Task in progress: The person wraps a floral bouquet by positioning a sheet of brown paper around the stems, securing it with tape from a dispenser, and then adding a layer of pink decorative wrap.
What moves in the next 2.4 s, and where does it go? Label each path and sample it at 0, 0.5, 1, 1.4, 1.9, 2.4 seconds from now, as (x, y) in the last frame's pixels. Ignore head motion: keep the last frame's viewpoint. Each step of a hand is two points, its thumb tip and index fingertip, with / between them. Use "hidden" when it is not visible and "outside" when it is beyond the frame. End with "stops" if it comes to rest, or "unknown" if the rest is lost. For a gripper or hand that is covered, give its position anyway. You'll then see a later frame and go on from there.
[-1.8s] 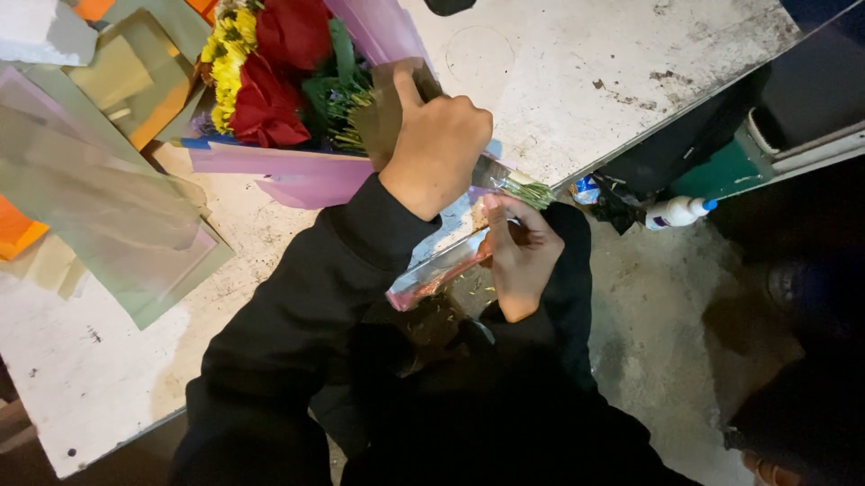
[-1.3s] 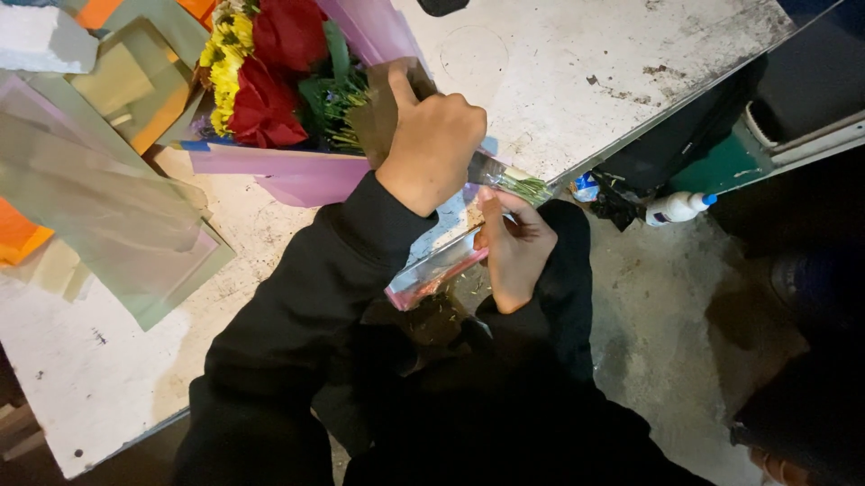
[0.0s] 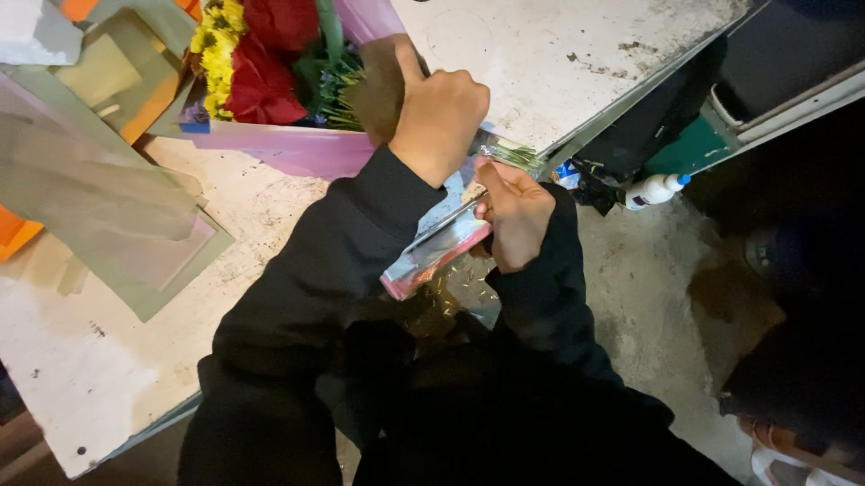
right hand: (482, 164)/(478, 165) (481, 161)/(481, 166) (481, 164)/(481, 174) (498, 190)/(510, 205) (477, 178)/(499, 115) (478, 174)/(479, 106)

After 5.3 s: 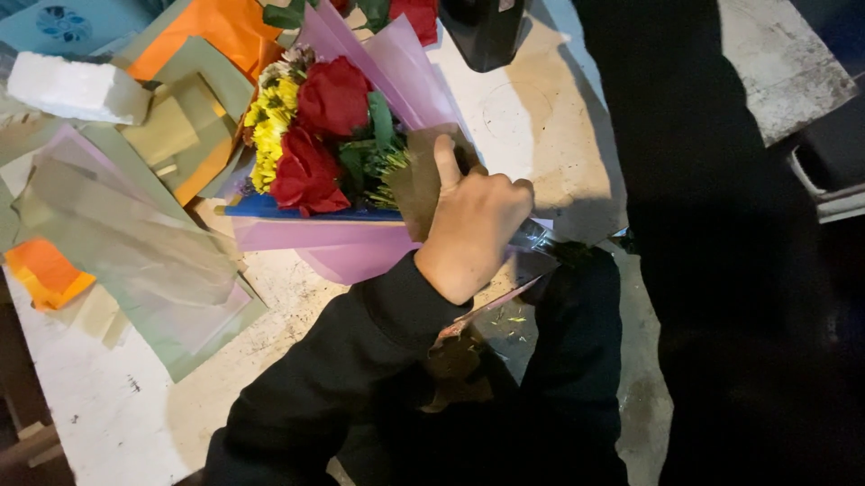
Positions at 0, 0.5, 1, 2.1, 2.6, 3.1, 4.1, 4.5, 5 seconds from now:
wrapped bouquet of red roses and yellow flowers: (372, 162) (373, 162) (374, 167) (373, 166) (376, 167) (394, 156) stops
piece of clear tape: hidden hidden hidden (514, 11) (515, 102) (541, 197) hidden hidden hidden
left hand: (491, 216)/(508, 209) (491, 217)/(510, 211) (462, 223)/(496, 228) (463, 223)/(497, 231) (469, 226)/(530, 162) (484, 214)/(541, 129) (479, 223)/(538, 131) stops

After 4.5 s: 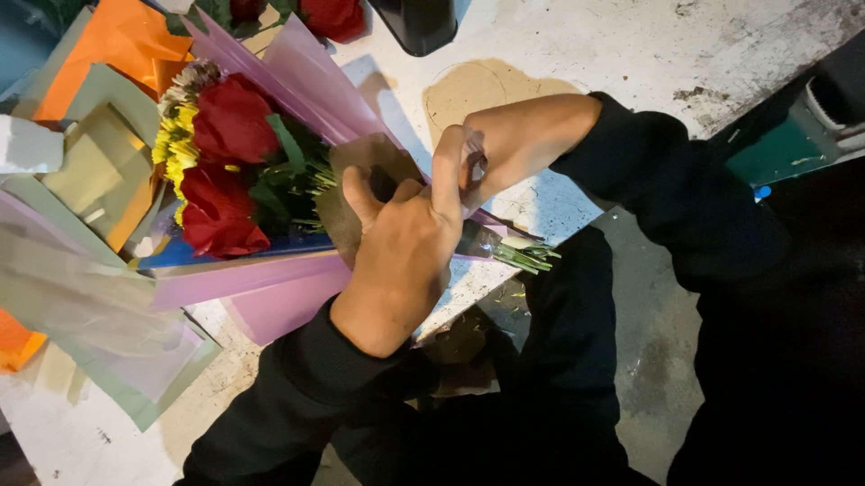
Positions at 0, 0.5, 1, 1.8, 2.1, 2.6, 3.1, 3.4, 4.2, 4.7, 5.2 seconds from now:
piece of clear tape: hidden hidden (472, 169) hidden hidden hidden hidden hidden hidden (484, 202) (475, 203)
left hand: (415, 238)/(457, 135) (414, 243)/(462, 138) (417, 245)/(459, 140) (425, 231)/(466, 143) (416, 240)/(467, 140) (429, 231)/(464, 142) (432, 224)/(468, 140) (428, 229)/(462, 143) (430, 223)/(464, 143) (428, 228)/(460, 143) (417, 235)/(458, 142)
right hand: (462, 209)/(470, 210) (477, 199)/(467, 209) (486, 185)/(477, 187) (475, 203)/(460, 204) (472, 201)/(469, 199) (472, 206)/(470, 210) (468, 208)/(471, 209) (467, 205)/(477, 212) (477, 207)/(472, 206) (501, 202)/(506, 228) (479, 215)/(502, 233)

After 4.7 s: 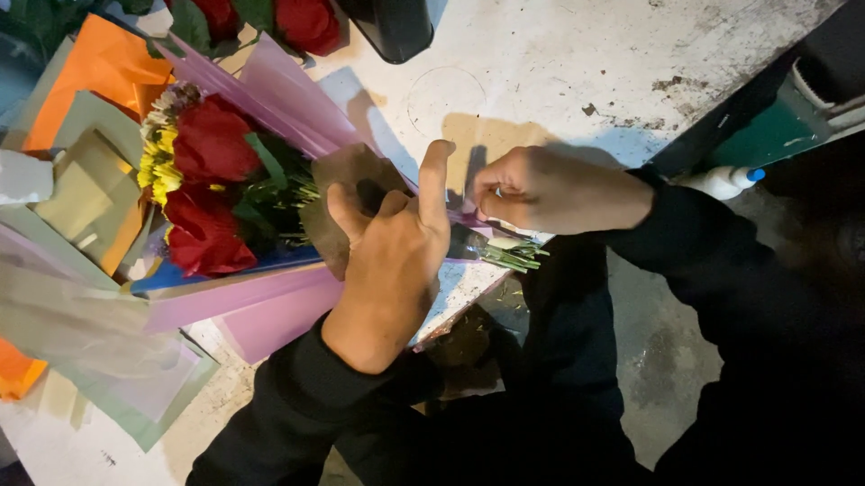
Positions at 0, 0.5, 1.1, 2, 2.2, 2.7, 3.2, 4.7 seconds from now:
left hand: (413, 235)/(437, 149) (402, 242)/(435, 148) (405, 240)/(437, 151) (397, 246)/(432, 153) (397, 248)/(430, 153) (400, 248)/(430, 151) (401, 246)/(437, 152) (394, 251)/(438, 148)
right hand: (483, 205)/(490, 230) (463, 219)/(487, 235) (457, 224)/(451, 220) (491, 27)/(462, 6) unknown

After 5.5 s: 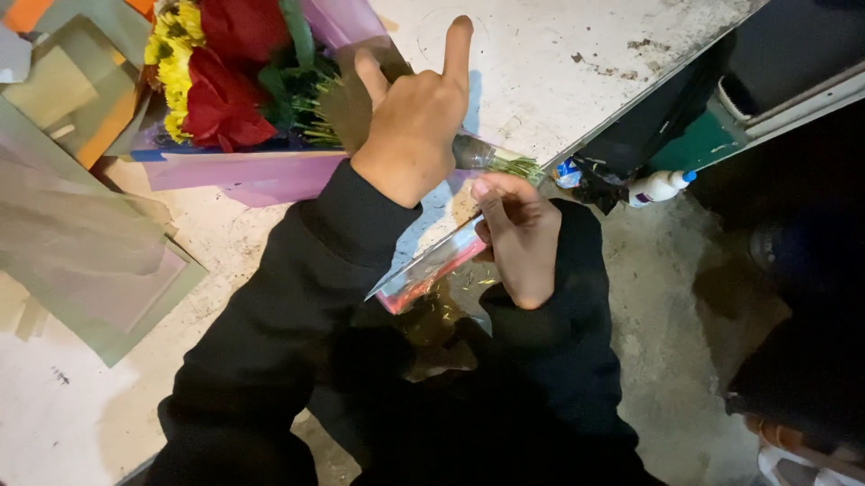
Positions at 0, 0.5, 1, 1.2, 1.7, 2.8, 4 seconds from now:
piece of clear tape: (468, 185) (456, 175) (454, 173) (453, 176) (450, 178) (456, 167) hidden
right hand: (481, 189)/(476, 185) (464, 182)/(455, 176) (463, 176)/(456, 173) (465, 179)/(456, 178) (461, 178)/(453, 180) (459, 169)/(455, 187) (454, 178)/(467, 144)

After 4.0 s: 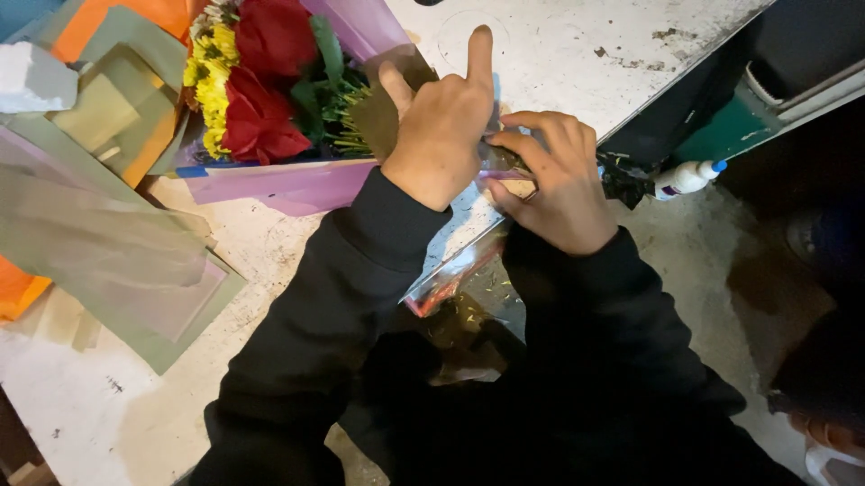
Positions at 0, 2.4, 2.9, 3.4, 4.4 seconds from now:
wrapped bouquet of red roses and yellow flowers: (328, 108) (359, 109) (345, 109) (341, 132) (332, 158)
left hand: (445, 144)/(481, 40) (603, 196)/(567, 202) (578, 158)/(579, 172) (535, 237)/(562, 252) (478, 331)/(505, 386)

